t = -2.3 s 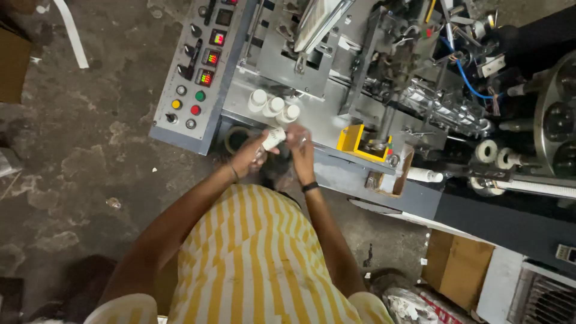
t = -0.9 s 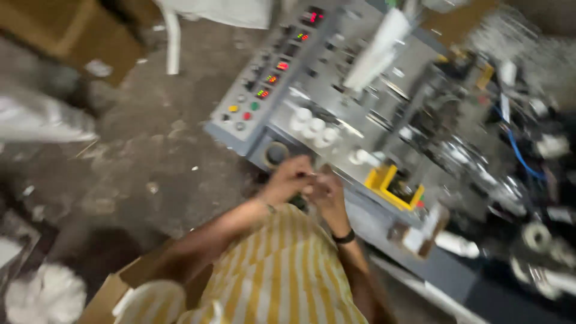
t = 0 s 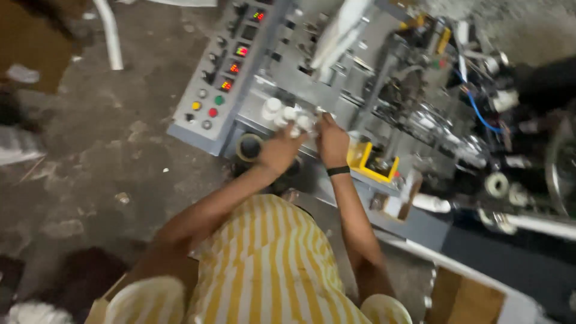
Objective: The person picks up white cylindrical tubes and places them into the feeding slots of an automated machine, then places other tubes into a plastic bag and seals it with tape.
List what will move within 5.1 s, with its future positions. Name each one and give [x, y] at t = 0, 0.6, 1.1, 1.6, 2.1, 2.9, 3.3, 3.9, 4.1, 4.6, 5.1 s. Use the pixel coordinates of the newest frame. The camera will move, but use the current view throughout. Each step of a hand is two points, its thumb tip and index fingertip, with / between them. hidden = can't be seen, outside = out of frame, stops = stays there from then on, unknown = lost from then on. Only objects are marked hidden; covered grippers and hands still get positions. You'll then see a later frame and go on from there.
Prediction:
white paper cup stack: [303, 124] [283, 146] [263, 168] hidden hidden hidden hidden hidden hidden hidden hidden
white paper cup stack: [286, 115] [286, 115] [286, 115] [286, 115] [286, 115] [291, 117] [309, 167] [274, 184] [9, 1] hidden hidden
long white cup stack: [540, 224] [540, 224] [540, 224] [540, 224] [540, 224] [540, 224] [540, 224] [540, 224] [540, 224] [540, 224] outside
clear plastic bag: [309, 129] [287, 167] [265, 170] hidden hidden hidden hidden hidden hidden hidden hidden
clear plastic bag: hidden hidden hidden [280, 159] [292, 158] [294, 122] [282, 174] [275, 185] outside hidden hidden
left hand: [296, 145]/[299, 136] [299, 158]/[304, 144] [253, 146]/[261, 138] [283, 157]/[277, 161] [286, 158]/[280, 160] [282, 145]/[286, 131] [273, 166]/[272, 153] [287, 163]/[290, 155] outside [245, 135]/[248, 130] [364, 159]/[355, 164]
right hand: [321, 137]/[319, 124] [289, 175]/[283, 171] [306, 152]/[310, 136] [277, 176]/[287, 155] [302, 156]/[304, 156] [302, 121]/[305, 120] [276, 178]/[272, 177] [302, 155]/[291, 156] [356, 154]/[344, 145] [535, 239]/[549, 243] [513, 237]/[532, 233]

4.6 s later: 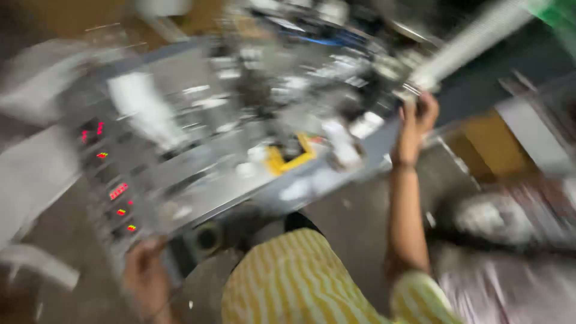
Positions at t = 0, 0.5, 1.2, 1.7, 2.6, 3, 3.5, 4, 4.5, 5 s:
long white cup stack: [468, 43] [473, 59] [536, 71] [399, 146] [167, 288] [163, 291] [226, 239] [190, 273] [180, 255] [192, 254]
white paper cup stack: hidden hidden hidden hidden [184, 204] [166, 213] [156, 211] stops
white paper cup stack: hidden hidden hidden hidden hidden hidden hidden [191, 199] [172, 201] [172, 201]
left hand: [152, 248]/[150, 243] [235, 183]/[238, 189] [444, 192]/[421, 125] [343, 245]/[339, 220] [123, 274]/[121, 262] [106, 286]/[109, 269] [183, 279]/[188, 254] [159, 273]/[164, 259] [165, 263]/[152, 247] [170, 276]/[181, 261]
right hand: [410, 104]/[423, 95] [425, 99]/[433, 82] [468, 161]/[458, 137] [485, 88]/[465, 86] [185, 213]/[182, 195] [166, 220]/[165, 201] [177, 203]/[166, 215] [194, 203]/[199, 184] [189, 216]/[189, 205] [176, 221]/[173, 205]

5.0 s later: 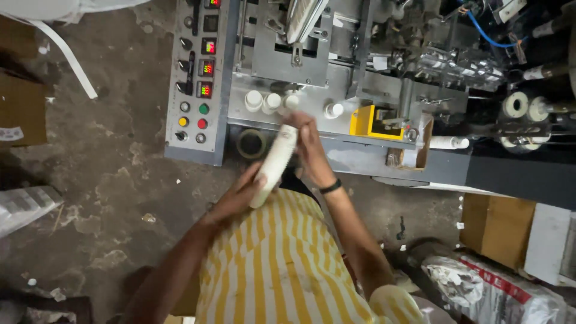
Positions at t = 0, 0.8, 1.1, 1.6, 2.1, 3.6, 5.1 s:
short white cup stack: [334, 110] [334, 110] [334, 113] [310, 133] hidden hidden hidden
long white cup stack: [275, 165] [266, 151] [277, 151] [292, 148] [273, 152] hidden [295, 166]
white paper cup stack: hidden [304, 115] [303, 115] [303, 115] [296, 116] [318, 112] [318, 112]
white paper cup stack: hidden hidden hidden hidden hidden [444, 142] [327, 115]
left hand: [266, 179]/[272, 168] [272, 157]/[264, 146] [284, 156]/[275, 146] [299, 157]/[294, 134] [276, 162]/[267, 145] [411, 192]/[411, 179] [298, 170]/[288, 152]
right hand: [298, 131]/[301, 112] [298, 128]/[311, 104] [333, 117]/[346, 104] [309, 138]/[309, 129] [292, 134]/[307, 113] [438, 149]/[444, 140] [324, 126]/[334, 106]

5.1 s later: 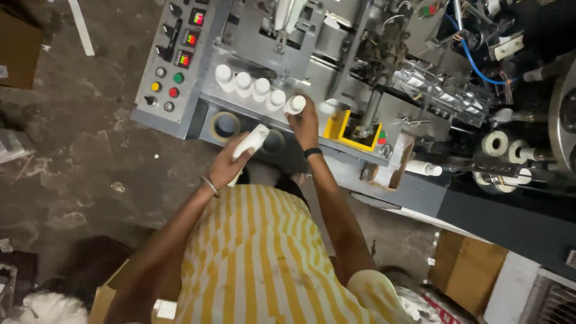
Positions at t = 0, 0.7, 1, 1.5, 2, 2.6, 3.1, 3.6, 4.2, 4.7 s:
long white cup stack: [248, 147] [265, 137] [272, 147] [291, 131] [267, 138] [282, 131] [306, 152] [458, 165] hidden hidden
white paper cup stack: [295, 105] [297, 102] [296, 90] stops
white paper cup stack: hidden hidden hidden hidden [310, 106] [313, 108] [317, 93] stops
tall white cup stack: [423, 168] [423, 168] [423, 168] [423, 168] [423, 168] [423, 168] [423, 168] [437, 157] stops
clear plastic bag: hidden hidden hidden hidden hidden hidden hidden hidden [417, 129] [406, 124]
left hand: [250, 151]/[244, 133] [267, 141]/[264, 125] [272, 141]/[274, 130] [268, 136]/[270, 135] [270, 139]/[261, 128] [276, 124]/[276, 125] [295, 134]/[300, 139] [324, 163]/[319, 156] [344, 175]/[339, 168] [338, 177]/[332, 169]
right hand: [287, 113]/[298, 94] [295, 106]/[302, 94] [286, 134]/[290, 117] [293, 129]/[302, 117] [303, 114]/[314, 96] [312, 113]/[324, 102] [302, 159]/[301, 147] [455, 161]/[465, 164] [405, 133]/[422, 130] [400, 127]/[425, 127]

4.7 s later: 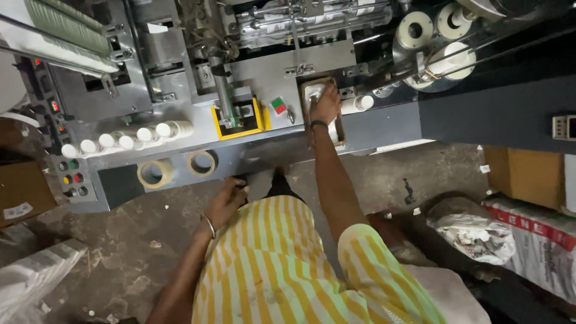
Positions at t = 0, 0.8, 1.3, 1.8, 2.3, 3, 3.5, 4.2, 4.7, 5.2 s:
tall white cup stack: [357, 104] [357, 104] [386, 120] [363, 116] [366, 117] [354, 108] stops
clear plastic bag: [315, 93] [319, 145] [296, 176] [285, 176] [266, 177] [261, 189] [248, 193] [188, 198] [177, 210] [158, 201]
left hand: [247, 192]/[244, 186] [318, 144]/[317, 133] [295, 176]/[295, 172] [285, 173]/[284, 169] [286, 170]/[285, 156] [276, 173]/[279, 158] [236, 191]/[233, 180] [193, 196]/[193, 196] [176, 219]/[171, 187] [155, 219]/[151, 194]
right hand: [312, 98]/[333, 84] [377, 126]/[379, 123] [398, 112]/[415, 127] [351, 120]/[367, 107] [354, 126]/[368, 114] [360, 136]/[373, 125] [276, 178]/[279, 163] [227, 190]/[235, 171] [181, 187]/[182, 189] [165, 208]/[171, 206]

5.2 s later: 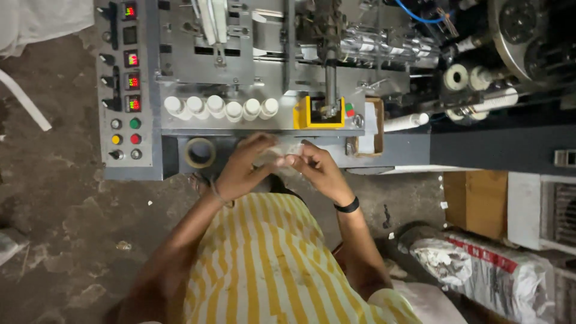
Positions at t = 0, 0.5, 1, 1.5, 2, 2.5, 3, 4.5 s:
clear plastic bag: [284, 153] [317, 185] [316, 168] [312, 161] [284, 166] [266, 170] [267, 165] [267, 172]
left hand: [279, 170]/[277, 144] [304, 202]/[306, 195] [295, 194]/[291, 187] [300, 176]/[299, 169] [276, 174]/[281, 161] [261, 169]/[259, 171] [258, 164]/[251, 170] [270, 158]/[272, 134]
right hand: [290, 161]/[290, 161] [322, 202]/[308, 175] [330, 166]/[334, 142] [316, 165]/[309, 143] [294, 170]/[293, 151] [262, 185]/[268, 163] [271, 180]/[273, 165] [259, 170]/[251, 162]

